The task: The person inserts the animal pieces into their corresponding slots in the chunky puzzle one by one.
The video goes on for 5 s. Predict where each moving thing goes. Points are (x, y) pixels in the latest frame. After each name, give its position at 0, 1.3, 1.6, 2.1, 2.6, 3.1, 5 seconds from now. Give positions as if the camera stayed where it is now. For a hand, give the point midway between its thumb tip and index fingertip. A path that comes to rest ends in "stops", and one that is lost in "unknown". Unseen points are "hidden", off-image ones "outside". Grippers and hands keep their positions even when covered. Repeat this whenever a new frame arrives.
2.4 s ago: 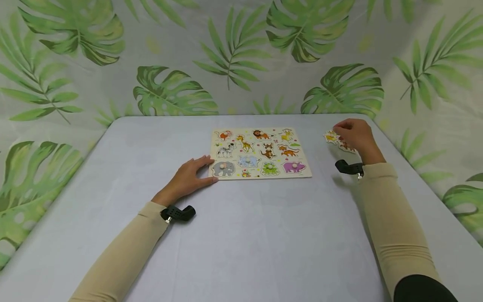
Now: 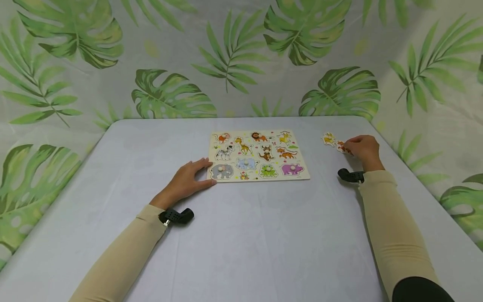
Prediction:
orange tiger puzzle piece: (344, 148) (344, 146) (341, 143) (337, 141) (331, 140) (328, 139) (295, 145)
right hand: (347, 145) (349, 145) (347, 141) (342, 140) (336, 139) (332, 138) (301, 142)

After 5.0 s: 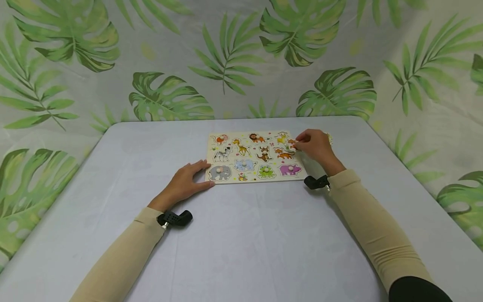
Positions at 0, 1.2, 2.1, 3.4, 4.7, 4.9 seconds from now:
orange tiger puzzle piece: (292, 145) (282, 150) stops
right hand: (298, 142) (287, 147) (285, 151) stops

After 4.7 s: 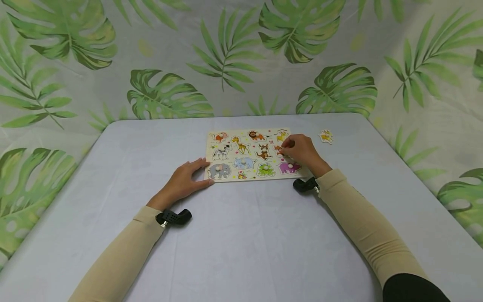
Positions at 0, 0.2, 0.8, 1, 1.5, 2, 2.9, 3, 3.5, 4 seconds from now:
right hand: (284, 150) (284, 150) (286, 146) (287, 144) (292, 140) (295, 134) (305, 120) (305, 122) (314, 124) (322, 128)

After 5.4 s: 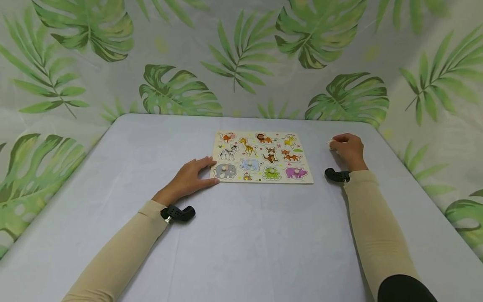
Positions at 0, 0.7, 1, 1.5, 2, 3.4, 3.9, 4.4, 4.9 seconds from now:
yellow animal puzzle piece: (332, 144) (330, 144) (329, 144) (327, 142) (325, 138) (309, 138) (301, 133) (295, 132) (293, 135)
right hand: (334, 141) (334, 142) (334, 141) (333, 140) (330, 136) (313, 134) (305, 131) (299, 128) (297, 132)

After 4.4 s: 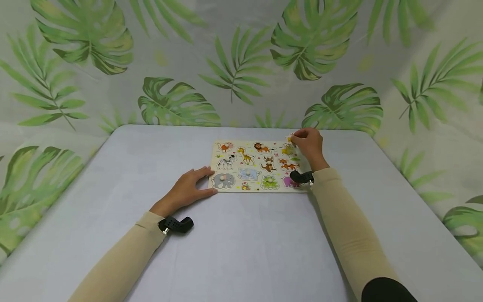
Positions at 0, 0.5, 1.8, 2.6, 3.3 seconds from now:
yellow animal puzzle piece: (292, 140) (290, 143) (287, 150) stops
right hand: (296, 137) (294, 140) (290, 147) stops

